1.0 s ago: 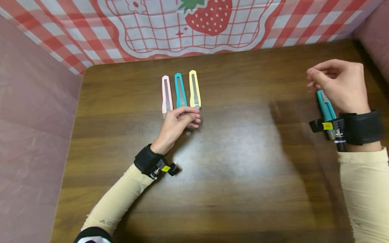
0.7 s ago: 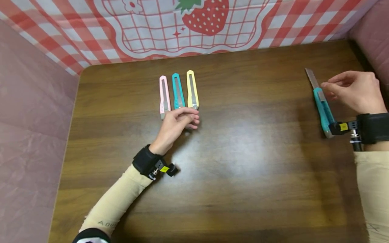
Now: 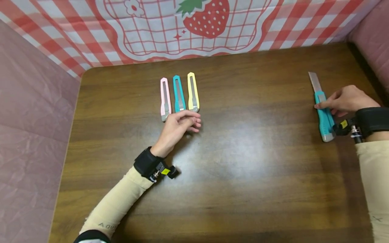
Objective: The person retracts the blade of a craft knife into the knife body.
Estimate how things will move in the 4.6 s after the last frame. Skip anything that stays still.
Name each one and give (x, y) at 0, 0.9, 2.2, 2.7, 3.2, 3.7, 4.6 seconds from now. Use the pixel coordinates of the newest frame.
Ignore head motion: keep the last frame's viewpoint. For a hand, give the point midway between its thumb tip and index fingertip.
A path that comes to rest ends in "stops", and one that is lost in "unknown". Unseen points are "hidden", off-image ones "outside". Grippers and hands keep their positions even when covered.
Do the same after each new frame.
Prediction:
teal craft knife: (323, 114) (251, 95) (206, 100) (209, 103) (210, 104) (210, 105) (209, 102)
left hand: (202, 118) (205, 122) (208, 122) (209, 125) (209, 125) (210, 126) (208, 122)
right hand: (322, 108) (256, 87) (210, 91) stops

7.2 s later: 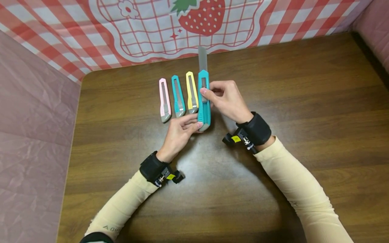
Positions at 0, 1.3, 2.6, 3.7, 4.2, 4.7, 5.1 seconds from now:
teal craft knife: (204, 100) (202, 98) (200, 97) (200, 95) (200, 95) (197, 93) (198, 93)
left hand: (206, 120) (204, 118) (202, 118) (201, 116) stops
right hand: (205, 94) (203, 97) (202, 101) (202, 99) (203, 100) (201, 99) (200, 101)

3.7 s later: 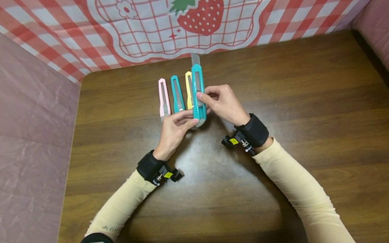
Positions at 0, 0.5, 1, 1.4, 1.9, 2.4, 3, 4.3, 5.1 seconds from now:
teal craft knife: (199, 95) (199, 95) (197, 93) (197, 93) (197, 92) (196, 93) (194, 91) stops

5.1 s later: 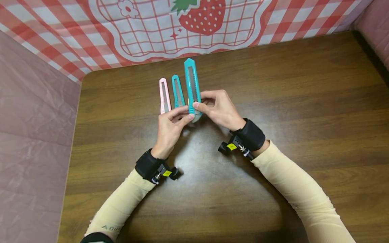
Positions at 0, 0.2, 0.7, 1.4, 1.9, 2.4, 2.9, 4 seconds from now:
teal craft knife: (193, 90) (193, 90) (193, 91) (193, 96) (201, 85) (205, 84) (204, 87) hidden
right hand: (197, 104) (198, 104) (198, 103) (199, 106) (207, 94) (210, 89) (209, 93) unknown

